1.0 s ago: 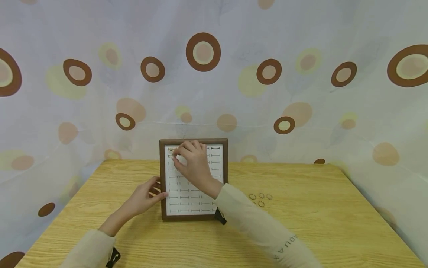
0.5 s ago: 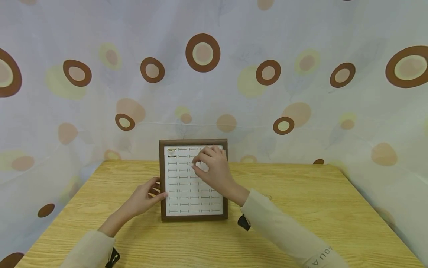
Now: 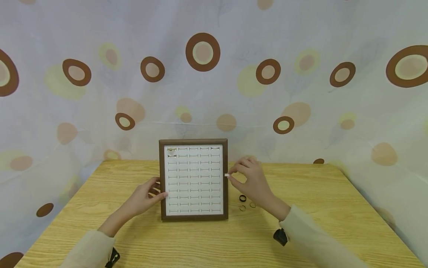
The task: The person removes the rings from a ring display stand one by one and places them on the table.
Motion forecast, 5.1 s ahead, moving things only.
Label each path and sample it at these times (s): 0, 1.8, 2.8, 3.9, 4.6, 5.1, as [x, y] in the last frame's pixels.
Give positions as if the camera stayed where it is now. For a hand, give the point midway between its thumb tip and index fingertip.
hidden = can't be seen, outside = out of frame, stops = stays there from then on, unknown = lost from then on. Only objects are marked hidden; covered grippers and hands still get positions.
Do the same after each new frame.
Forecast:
silver ring with white tag: [227, 175] [268, 205] stops
right hand: [233, 174] [271, 204] [258, 175] [203, 157] [182, 151] [178, 150]

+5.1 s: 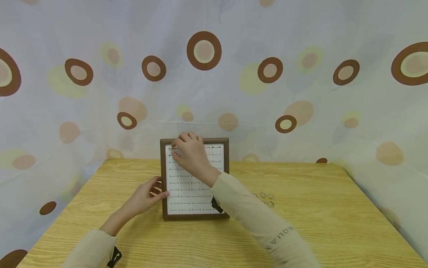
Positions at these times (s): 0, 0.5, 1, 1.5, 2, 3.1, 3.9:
gold ring with ornament: [173, 149] [172, 149] [172, 149] [173, 148] [174, 149] [224, 163] hidden
right hand: [179, 149] [178, 148] [178, 148] [179, 149] [179, 149] [227, 163] unknown

